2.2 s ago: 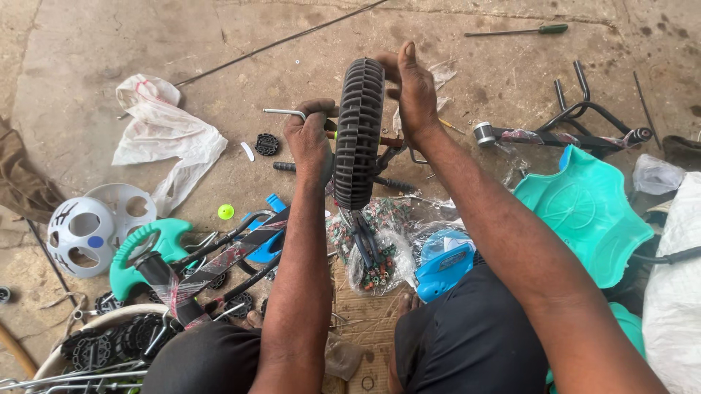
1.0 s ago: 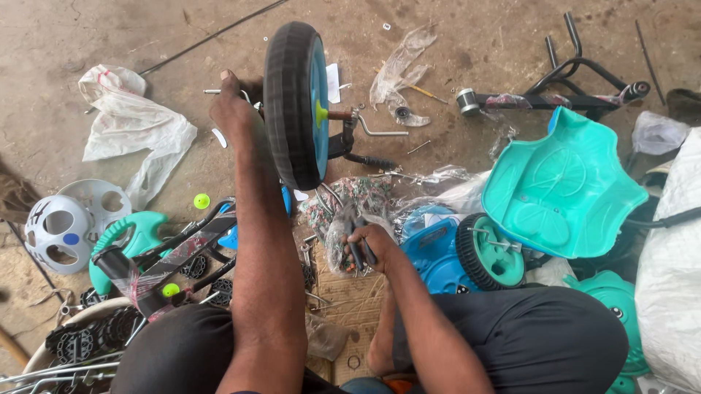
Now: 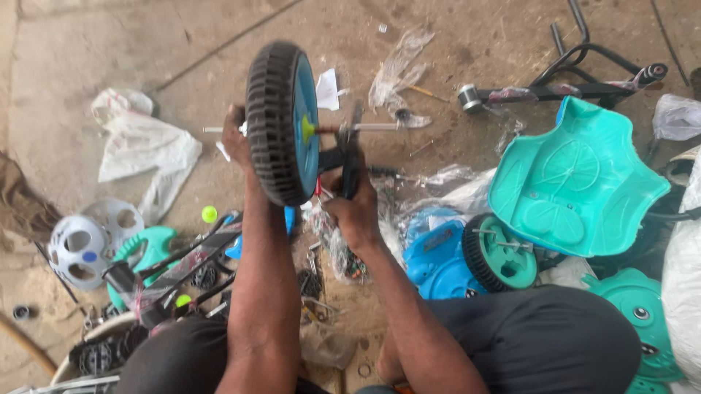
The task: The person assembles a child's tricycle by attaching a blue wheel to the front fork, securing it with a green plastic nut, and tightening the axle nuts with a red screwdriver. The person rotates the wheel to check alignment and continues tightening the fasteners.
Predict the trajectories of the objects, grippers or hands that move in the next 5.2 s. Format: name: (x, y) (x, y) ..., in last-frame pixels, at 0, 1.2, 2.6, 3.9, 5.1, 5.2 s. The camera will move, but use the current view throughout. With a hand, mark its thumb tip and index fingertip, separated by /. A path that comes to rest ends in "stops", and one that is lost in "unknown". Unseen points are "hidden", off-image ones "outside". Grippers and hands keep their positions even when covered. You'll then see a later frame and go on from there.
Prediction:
black tricycle frame with blue front wheel: (283, 164) (308, 185) (313, 160) (333, 159) (335, 150) (336, 149)
dark-handled pliers: (350, 159) (364, 185) (332, 237) stops
left hand: (251, 108)/(258, 112) (264, 110)/(268, 109) (297, 137)/(293, 126) (304, 138)/(299, 121) (319, 128)/(312, 116) (317, 128)/(307, 112)
right hand: (330, 204)/(355, 149) (362, 212)/(384, 179) (390, 138)/(386, 139) (524, 64)/(523, 52) (426, 104)/(431, 94) (417, 107)/(423, 95)

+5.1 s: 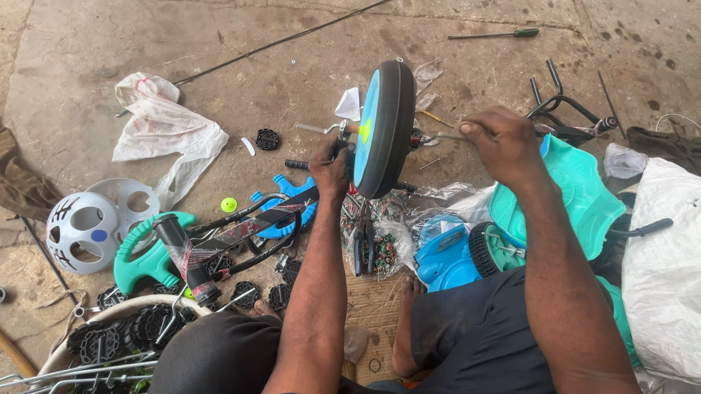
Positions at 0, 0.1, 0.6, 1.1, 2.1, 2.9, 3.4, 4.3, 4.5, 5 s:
black tricycle frame with blue front wheel: (372, 164) (373, 163) (372, 167) (376, 165) (375, 165) (371, 167) (358, 168) (339, 179) (335, 179) (296, 134)
left hand: (352, 147)/(345, 136) (351, 146)/(342, 131) (350, 147)/(345, 134) (351, 148)/(345, 137) (346, 147)/(339, 135) (345, 148)/(340, 136) (307, 156)/(305, 151) (296, 224)/(276, 215) (296, 220)/(270, 211) (292, 200)/(262, 198)
right hand: (465, 127)/(467, 120) (457, 129)/(460, 121) (442, 139)/(439, 131) (441, 164)/(437, 159) (449, 160)/(458, 151) (431, 166)/(429, 154) (451, 138)/(438, 128) (455, 135)/(449, 129) (452, 165)/(448, 155) (433, 172)/(436, 161)

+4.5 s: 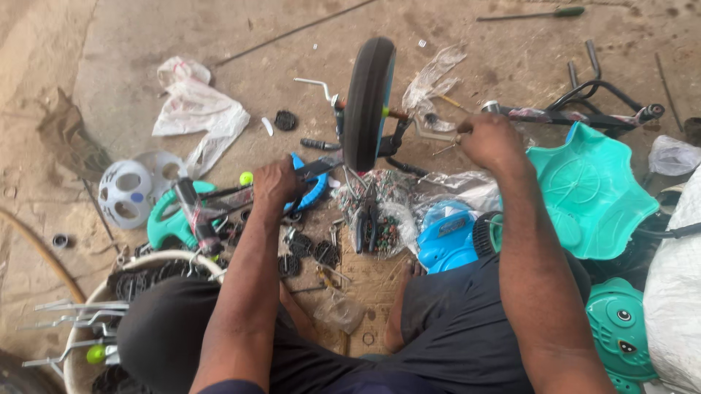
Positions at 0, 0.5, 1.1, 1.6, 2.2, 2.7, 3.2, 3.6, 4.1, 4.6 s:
black tricycle frame with blue front wheel: (359, 148) (326, 101) (300, 94) (300, 92) (273, 88) (267, 89) (274, 88) (274, 76) stops
left hand: (311, 179)/(290, 168) (306, 159)/(281, 154) (310, 159)/(292, 152) (305, 184)/(284, 168) (322, 171)/(297, 170) (315, 162)/(291, 165) (297, 150)/(272, 143) (225, 185)/(212, 158) (92, 209)/(67, 198) (97, 176)/(69, 163)
right hand: (465, 136)/(464, 126) (442, 141)/(450, 131) (418, 144)/(427, 129) (311, 57)/(327, 3) (252, 48)/(276, 23) (239, 58)/(249, 42) (272, 135)/(269, 121) (239, 183)/(228, 165) (182, 276)/(177, 271) (187, 280)/(178, 275)

